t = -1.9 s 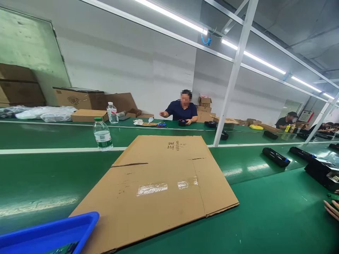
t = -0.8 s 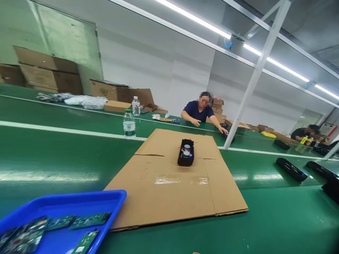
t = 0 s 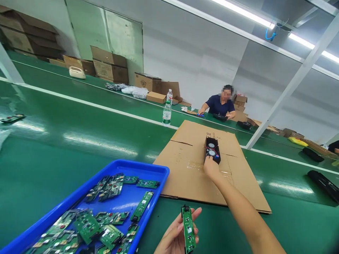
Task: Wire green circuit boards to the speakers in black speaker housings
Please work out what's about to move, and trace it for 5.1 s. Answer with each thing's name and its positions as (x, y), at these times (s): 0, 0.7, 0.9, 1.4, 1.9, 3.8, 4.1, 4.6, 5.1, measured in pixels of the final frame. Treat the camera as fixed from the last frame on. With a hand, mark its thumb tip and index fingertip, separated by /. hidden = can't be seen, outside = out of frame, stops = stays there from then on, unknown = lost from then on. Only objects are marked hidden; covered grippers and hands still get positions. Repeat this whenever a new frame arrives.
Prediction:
black speaker housing: (212, 150) (205, 179) (215, 201) (230, 233) stops
green circuit board: hidden (182, 212) (183, 215) (189, 223) (193, 222) (220, 249) (222, 240) (218, 236) (218, 238)
right hand: (202, 165)/(204, 161) (214, 186)/(214, 189) (211, 218)/(215, 218) (212, 227)/(208, 226) (205, 217)/(199, 217) (240, 248)/outside (245, 250)/outside (236, 239)/(231, 240) (232, 235)/(227, 242)

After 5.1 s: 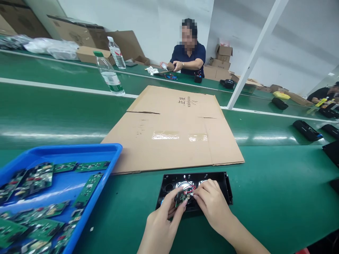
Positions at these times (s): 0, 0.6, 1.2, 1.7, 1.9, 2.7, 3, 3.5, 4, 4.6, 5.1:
left hand: (183, 202)/(184, 189) (183, 202)/(188, 191) (181, 202)/(189, 194) (181, 207)/(191, 197) (182, 208)/(191, 197) (182, 200)/(182, 191) (185, 201)/(186, 188) (187, 204)/(191, 192) (186, 202)/(186, 191) (186, 202)/(191, 192) (185, 207)/(192, 199)
right hand: (196, 193)/(193, 198) (196, 195)/(193, 202) (196, 195)/(191, 201) (190, 196)/(186, 196) (193, 197)/(186, 199) (206, 190)/(205, 191) (195, 195)/(190, 202) (196, 196)/(192, 202) (197, 197)/(194, 202) (195, 197)/(192, 203) (195, 197)/(191, 192)

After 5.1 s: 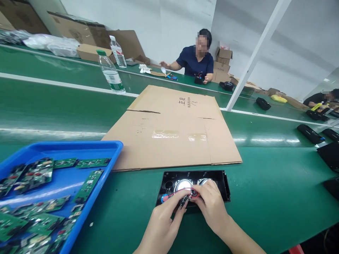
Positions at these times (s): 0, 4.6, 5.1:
green circuit board: hidden outside (12, 123)
left hand: (184, 203)/(191, 196) outside outside

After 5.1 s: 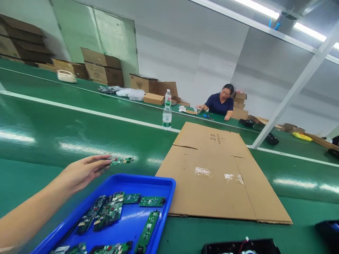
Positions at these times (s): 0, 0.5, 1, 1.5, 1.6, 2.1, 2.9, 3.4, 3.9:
green circuit board: (121, 161) (148, 206) outside outside outside outside outside outside outside

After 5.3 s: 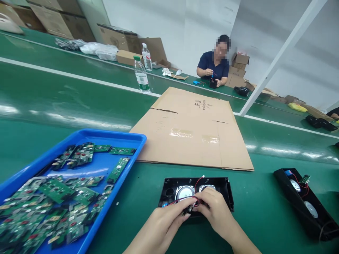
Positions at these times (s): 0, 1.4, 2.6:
green circuit board: (190, 207) (180, 190) (189, 207)
left hand: (185, 213)/(201, 201) (181, 196)/(179, 190) (185, 214)/(195, 208)
right hand: (192, 203)/(191, 204) (198, 198)/(197, 197) (198, 195)/(197, 196)

